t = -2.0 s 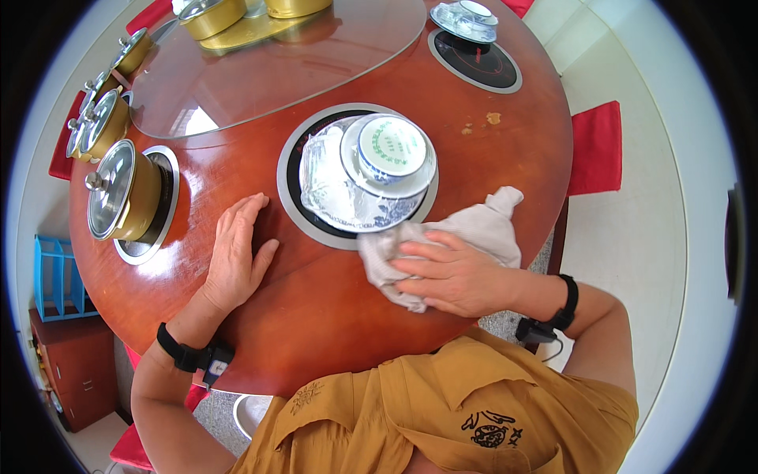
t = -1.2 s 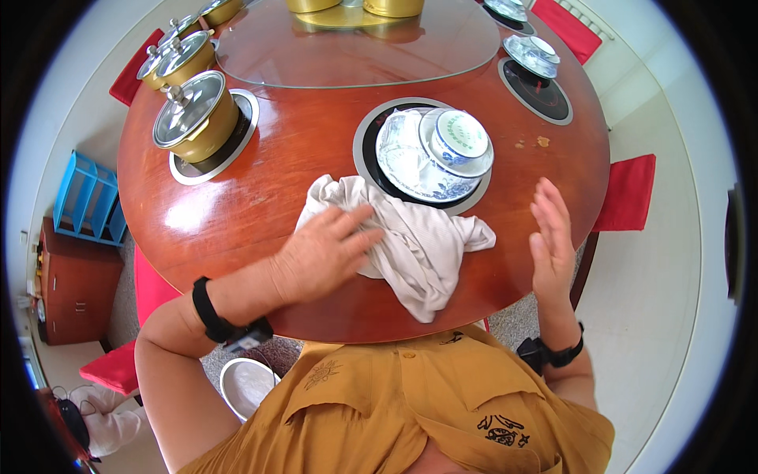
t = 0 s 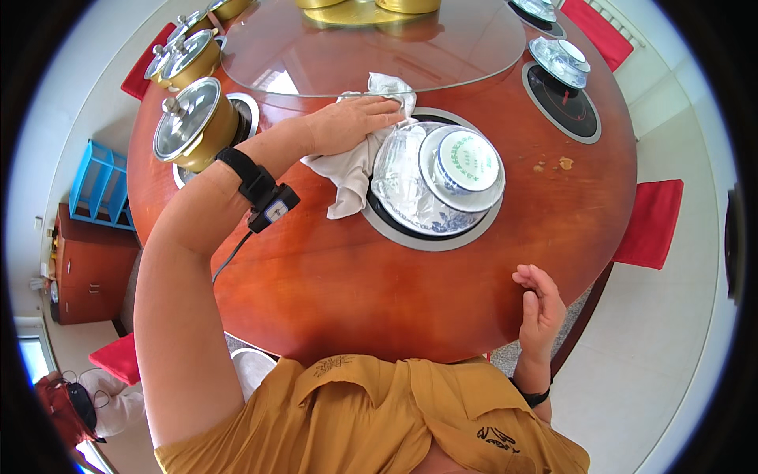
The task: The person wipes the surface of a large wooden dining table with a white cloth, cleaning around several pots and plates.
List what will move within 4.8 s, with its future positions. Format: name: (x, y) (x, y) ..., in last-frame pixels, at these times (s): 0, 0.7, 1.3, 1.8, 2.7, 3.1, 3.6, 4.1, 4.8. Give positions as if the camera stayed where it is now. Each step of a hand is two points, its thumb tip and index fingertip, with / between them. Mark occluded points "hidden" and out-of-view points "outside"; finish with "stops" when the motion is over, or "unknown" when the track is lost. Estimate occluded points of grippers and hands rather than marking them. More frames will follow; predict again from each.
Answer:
white cloth: (355, 148) (366, 282) (318, 265) (318, 265) (289, 182) (288, 120) (218, 226) (153, 185) (156, 219)
left hand: (372, 126)/(402, 117) (359, 302)/(398, 286) (146, 169)/(148, 163) (162, 135)/(168, 124) (298, 203)/(295, 154) (307, 118)/(290, 94) (229, 247)/(215, 210) (154, 180)/(147, 170) (161, 220)/(152, 197)
right hand: (527, 290)/(529, 268) (514, 292)/(516, 273) (523, 290)/(521, 271) (529, 285)/(527, 265) (527, 287)/(525, 267) (526, 285)/(524, 263) (521, 293)/(518, 274) (528, 290)/(525, 270) (514, 295)/(514, 276)

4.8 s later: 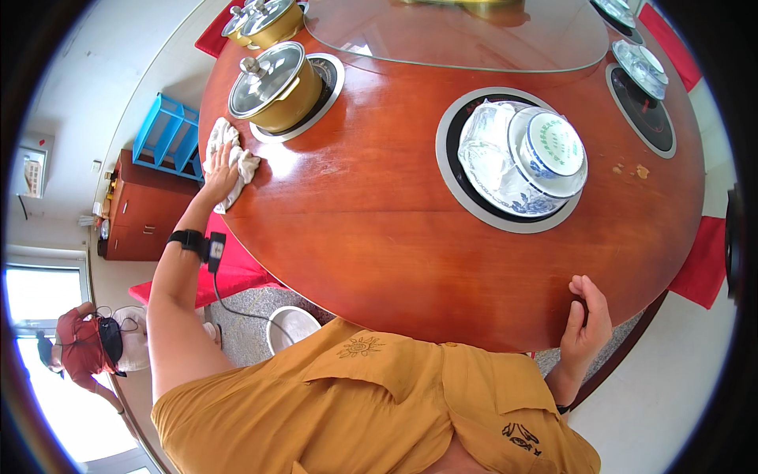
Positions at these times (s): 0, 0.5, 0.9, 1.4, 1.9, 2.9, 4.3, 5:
white cloth: (230, 164) (366, 212) (479, 276) (505, 295) (561, 266) (680, 185) (644, 122) (686, 218)
left hand: (235, 164)/(228, 142) (370, 276)/(389, 213) (447, 343)/(501, 315) (495, 288)/(519, 270) (408, 180)/(420, 181) (423, 226)/(451, 192) (416, 209)/(440, 161) (420, 218)/(442, 166)
right hand: (577, 298)/(581, 278) (569, 306)/(576, 287) (567, 301)/(578, 281) (520, 329)/(546, 284) (531, 305)/(535, 279) (648, 147)/(658, 137) (605, 100)/(614, 90) (662, 196)/(656, 199)

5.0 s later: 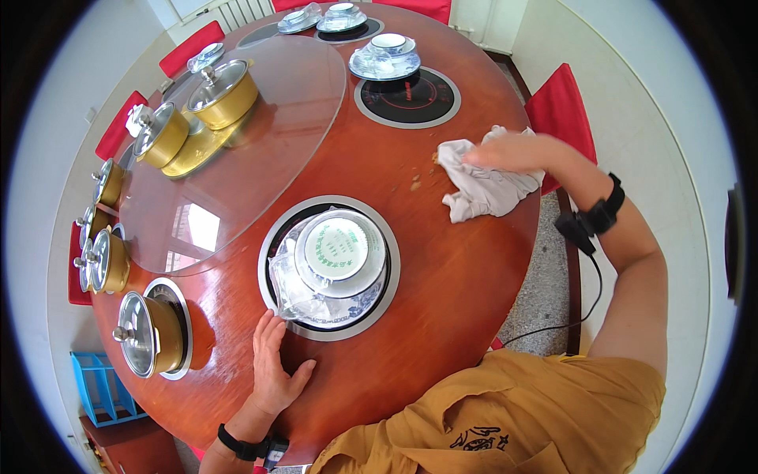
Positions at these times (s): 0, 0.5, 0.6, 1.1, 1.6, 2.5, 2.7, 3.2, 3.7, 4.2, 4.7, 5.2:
white cloth: (488, 178) (441, 174) (441, 174) (441, 174) (441, 174) (441, 174) (441, 174) (441, 174) (441, 174) (490, 175) (436, 182) (333, 159)
plastic-wrapped blue and white dish set: (385, 58) (385, 58) (385, 58) (385, 58) (383, 61) (385, 61) (388, 61) (407, 75) (409, 80) stops
left hand: (308, 361)/(285, 323) (307, 363)/(280, 322) (309, 362)/(282, 320) (308, 360)/(286, 322) (309, 359)/(291, 324) (310, 358)/(304, 336) (309, 357)/(303, 337) (307, 358)/(301, 337) (304, 350)/(297, 331) (306, 349)/(299, 324) (301, 346)/(290, 318) (306, 348)/(292, 317)
right hand: (470, 151)/(470, 154) (417, 64)/(417, 69) (418, 62)/(417, 65) (430, 59)/(429, 66) (376, 49)/(350, 51) (370, 59)/(361, 61) (382, 60)/(366, 64) (418, 80)/(400, 87) (421, 91)/(398, 96) (506, 169)/(510, 134) (434, 189)/(435, 145) (332, 155)/(332, 127)

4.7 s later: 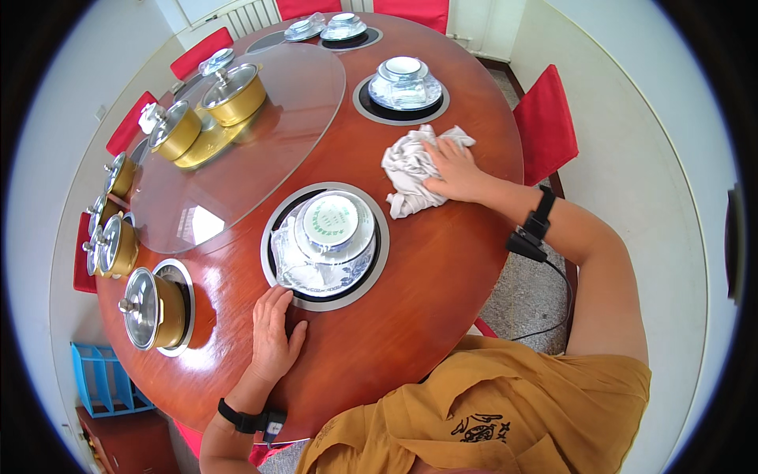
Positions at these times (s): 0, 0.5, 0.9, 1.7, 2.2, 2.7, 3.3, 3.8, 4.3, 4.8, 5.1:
white cloth: (420, 168) (335, 150) (362, 168) (436, 217) (433, 216) (436, 211) stops
left hand: (298, 323)/(289, 293) (302, 325)/(290, 292) (297, 322)/(284, 291) outside outside outside outside outside outside outside outside
right hand: (425, 182)/(426, 142) (332, 152)/(333, 128) (368, 172)/(360, 146) (462, 190)/(456, 166) (463, 188)/(456, 169) (467, 187)/(460, 169) (461, 187)/(455, 170) (466, 191)/(461, 173) (465, 190)/(461, 174) (462, 191)/(459, 174) (465, 186)/(469, 155)

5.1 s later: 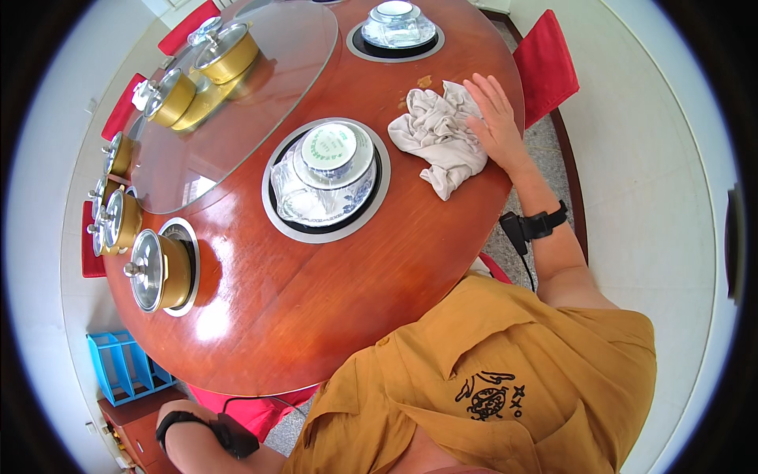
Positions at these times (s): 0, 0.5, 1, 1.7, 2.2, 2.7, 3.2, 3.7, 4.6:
white cloth: (439, 136) (421, 202) (388, 258) (222, 222) (224, 221) (253, 189) (257, 188) (233, 272) (212, 223)
left hand: (296, 424)/(289, 430) (333, 341)/(339, 296) (386, 315)/(400, 275) (220, 229)/(204, 206) (229, 225)/(209, 206) (253, 215)/(270, 175) (264, 205)/(270, 168) (246, 293)/(228, 268) (213, 198)/(198, 203)
right hand: (467, 116)/(469, 85) (438, 229)/(422, 187) (461, 183)/(446, 162) (465, 185)/(452, 165) stops

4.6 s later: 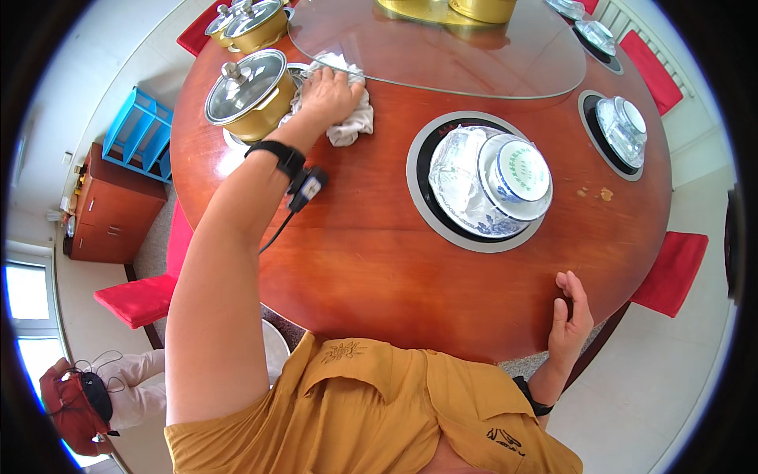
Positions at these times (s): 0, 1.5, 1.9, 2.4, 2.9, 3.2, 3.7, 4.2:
white cloth: (334, 101) (376, 129) (371, 163) (393, 259) (304, 177) (240, 191) (211, 152) (214, 149)
left hand: (357, 84)/(339, 74) (403, 133)/(420, 110) (386, 181)/(422, 159) (379, 315)/(422, 307) (313, 193)/(328, 161) (246, 192)/(246, 165) (213, 125)/(214, 120) (221, 127)/(227, 116)

